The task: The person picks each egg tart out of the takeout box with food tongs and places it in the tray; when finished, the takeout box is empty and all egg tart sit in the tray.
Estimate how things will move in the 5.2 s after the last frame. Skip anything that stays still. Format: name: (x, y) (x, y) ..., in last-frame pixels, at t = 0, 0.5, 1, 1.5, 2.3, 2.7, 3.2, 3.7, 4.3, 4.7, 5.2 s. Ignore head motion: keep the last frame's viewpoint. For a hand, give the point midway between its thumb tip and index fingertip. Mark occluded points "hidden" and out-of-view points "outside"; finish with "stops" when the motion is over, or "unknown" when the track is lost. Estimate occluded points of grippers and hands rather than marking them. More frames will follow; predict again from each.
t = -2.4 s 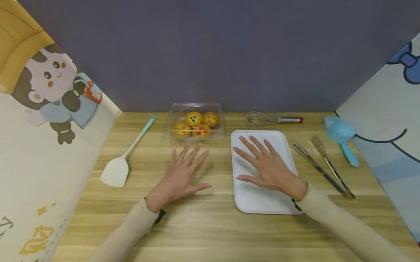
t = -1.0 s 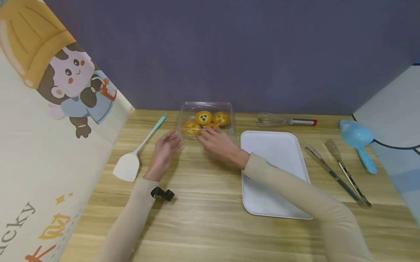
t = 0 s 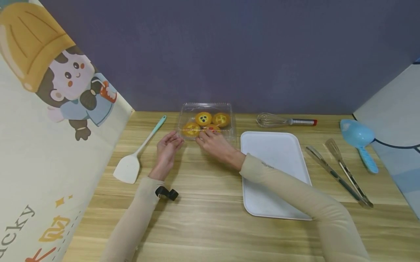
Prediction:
clear plastic takeout box: (207, 123) (206, 123) (206, 123) (206, 123) (206, 123) (206, 123) (205, 124) (205, 125) (203, 137) (202, 146) (202, 152)
egg tart with yellow fruit: (191, 130) (191, 130) (191, 130) (191, 130) (191, 130) (191, 131) (191, 132) (191, 134) (187, 150) (185, 163) (183, 172)
egg tart with blueberries: (203, 119) (203, 119) (203, 119) (203, 119) (203, 119) (203, 119) (203, 120) (202, 122) (201, 138) (200, 149) (199, 156)
egg tart with red strawberries: (211, 130) (211, 130) (211, 130) hidden hidden hidden (210, 133) (211, 134) (209, 153) (209, 165) (208, 174)
egg tart with yellow fruit: (221, 120) (221, 120) (221, 120) (221, 120) (221, 120) (221, 120) (221, 119) (220, 122) (219, 138) (219, 149) (220, 157)
left hand: (179, 135) (180, 134) (179, 135) (180, 135) (180, 136) (177, 134) (176, 123) (177, 127) (174, 140) (172, 151) (170, 160)
right hand: (204, 139) (203, 137) (203, 137) (204, 137) (205, 135) (206, 133) (217, 126) (228, 117) (235, 107) (237, 109) (235, 131)

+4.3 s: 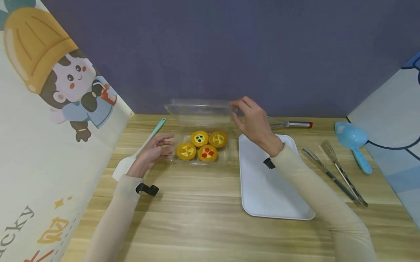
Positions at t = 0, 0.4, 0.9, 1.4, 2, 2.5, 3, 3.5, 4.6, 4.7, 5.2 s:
clear plastic takeout box: (201, 138) (201, 147) (201, 153) stops
metal food tongs: (337, 175) (337, 175) (337, 175) (337, 175) (337, 175) (337, 175) (337, 175) (334, 172) (330, 163) (329, 161) (307, 151)
egg tart with yellow fruit: (186, 151) (184, 164) (182, 173) stops
egg tart with blueberries: (199, 139) (199, 150) (198, 157) stops
egg tart with red strawberries: (207, 154) (207, 166) (206, 175) stops
egg tart with yellow fruit: (218, 140) (218, 150) (218, 158) stops
left hand: (173, 142) (171, 153) (169, 161) stops
right hand: (233, 109) (235, 111) (233, 133) (232, 137) (236, 138) (266, 143) (320, 153) (340, 170) (333, 165) (333, 163) (310, 155)

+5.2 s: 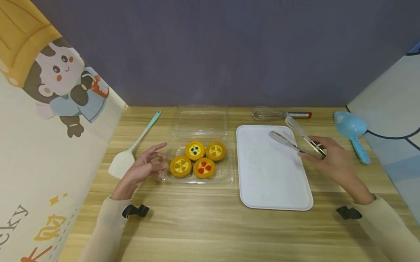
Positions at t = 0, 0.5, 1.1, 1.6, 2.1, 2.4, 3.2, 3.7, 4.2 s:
metal food tongs: (306, 143) (271, 142) (236, 150) (208, 153) (201, 152) (198, 154) (199, 154) (203, 153) (226, 141)
egg tart with yellow fruit: (180, 167) (180, 167) (180, 167) (180, 167) (180, 167) (181, 166) (181, 166) (181, 163) (197, 147)
right hand: (309, 147) (274, 144) (231, 152) (207, 156) (202, 156) (200, 156) (201, 155) (205, 155) (225, 143)

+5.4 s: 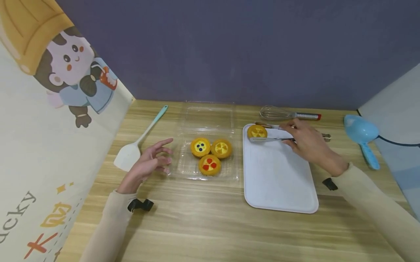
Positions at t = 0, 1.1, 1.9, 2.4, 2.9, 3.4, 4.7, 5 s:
metal food tongs: (285, 133) (285, 134) (283, 133) (258, 132) (225, 141) (221, 142) (217, 145) (217, 145)
right hand: (284, 135) (283, 135) (281, 134) (256, 134) (224, 144) (218, 144) (214, 147) (215, 147)

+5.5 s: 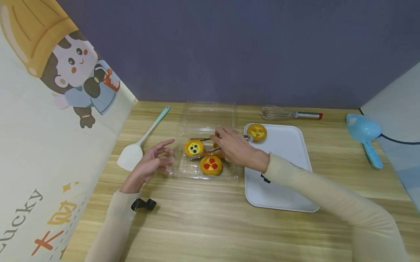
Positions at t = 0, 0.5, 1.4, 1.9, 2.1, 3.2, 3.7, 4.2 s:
metal food tongs: (217, 144) (219, 145) (267, 132) (303, 132) (312, 134) (313, 141) (313, 140) (310, 136)
egg tart with blueberries: (194, 149) (196, 149) (236, 129) (273, 126) (282, 127) (284, 134) stops
right hand: (214, 145) (217, 147) (264, 134) (301, 134) (310, 136) (312, 142) (313, 142) (307, 138)

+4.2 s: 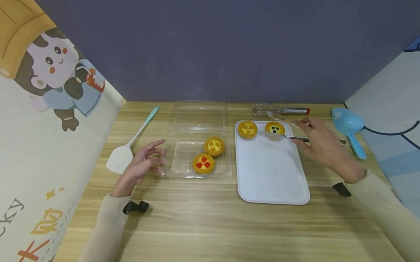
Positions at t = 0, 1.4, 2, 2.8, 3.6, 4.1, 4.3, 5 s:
metal food tongs: (300, 131) (228, 139) (219, 142) (216, 142) (212, 144) (214, 144) (214, 145) (241, 135)
egg tart with red strawberries: (203, 164) (203, 164) (203, 164) (196, 160) (192, 159) (192, 158) (192, 158) (211, 140)
right hand: (297, 133) (228, 145) (223, 147) (216, 145) (213, 148) (213, 148) (213, 148) (240, 138)

